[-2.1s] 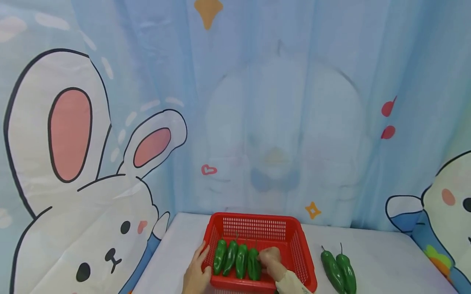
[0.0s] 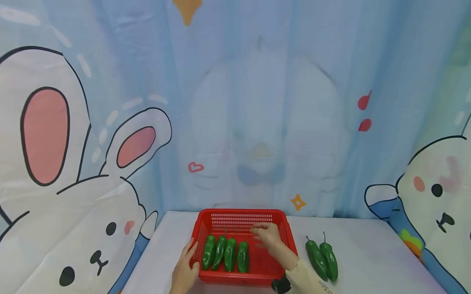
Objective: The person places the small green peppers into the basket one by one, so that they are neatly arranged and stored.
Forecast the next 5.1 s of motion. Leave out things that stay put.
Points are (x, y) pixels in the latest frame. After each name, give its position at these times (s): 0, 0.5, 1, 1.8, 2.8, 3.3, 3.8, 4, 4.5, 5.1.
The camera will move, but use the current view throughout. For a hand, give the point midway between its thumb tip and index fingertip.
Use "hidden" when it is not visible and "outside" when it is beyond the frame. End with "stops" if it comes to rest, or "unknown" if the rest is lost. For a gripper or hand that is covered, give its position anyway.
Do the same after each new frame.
green pepper with long stem: (329, 260) (329, 260) (329, 260) (329, 260) (329, 260) (330, 261) (328, 260) (328, 260) (329, 256) (323, 248)
right hand: (265, 225) (274, 220) (285, 213) (327, 224) (345, 239) (343, 246) (339, 246) (340, 246) (342, 243) (336, 234)

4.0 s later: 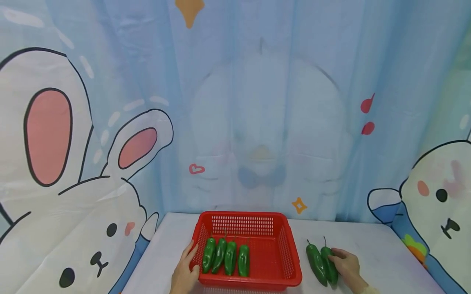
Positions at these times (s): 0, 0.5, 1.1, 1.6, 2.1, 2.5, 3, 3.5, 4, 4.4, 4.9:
green pepper with long stem: (330, 265) (331, 261) (325, 253) (316, 244) (305, 239) (299, 238) (288, 238) (276, 242) (266, 249) (263, 252) (261, 258)
right hand: (342, 250) (344, 247) (338, 238) (331, 230) (321, 226) (314, 225) (303, 225) (291, 228) (281, 234) (278, 238) (276, 243)

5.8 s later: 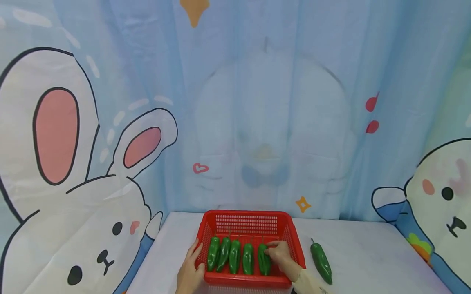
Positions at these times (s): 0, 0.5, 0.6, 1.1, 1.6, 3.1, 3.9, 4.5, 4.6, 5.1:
right hand: (279, 246) (276, 247) (276, 247) (275, 246) (276, 246) (295, 222) (322, 229) (329, 236) (330, 236) (331, 243)

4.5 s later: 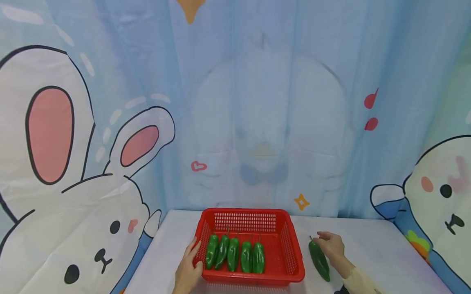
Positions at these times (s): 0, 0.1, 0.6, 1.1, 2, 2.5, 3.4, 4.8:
tapered green pepper: (319, 260) (319, 260) (319, 260) (318, 258) (316, 257) (313, 248) (297, 236) (278, 238)
right hand: (327, 233) (328, 234) (330, 241) (330, 246) (330, 244) (328, 236) (313, 223) (294, 225)

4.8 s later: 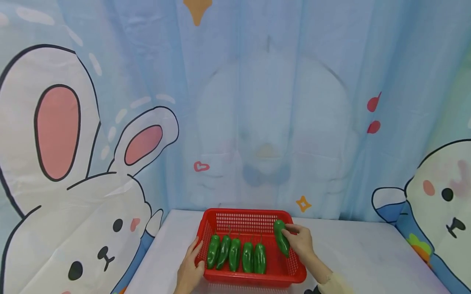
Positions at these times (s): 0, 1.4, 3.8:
tapered green pepper: (282, 237) (276, 248) hidden
right hand: (296, 226) (287, 234) unknown

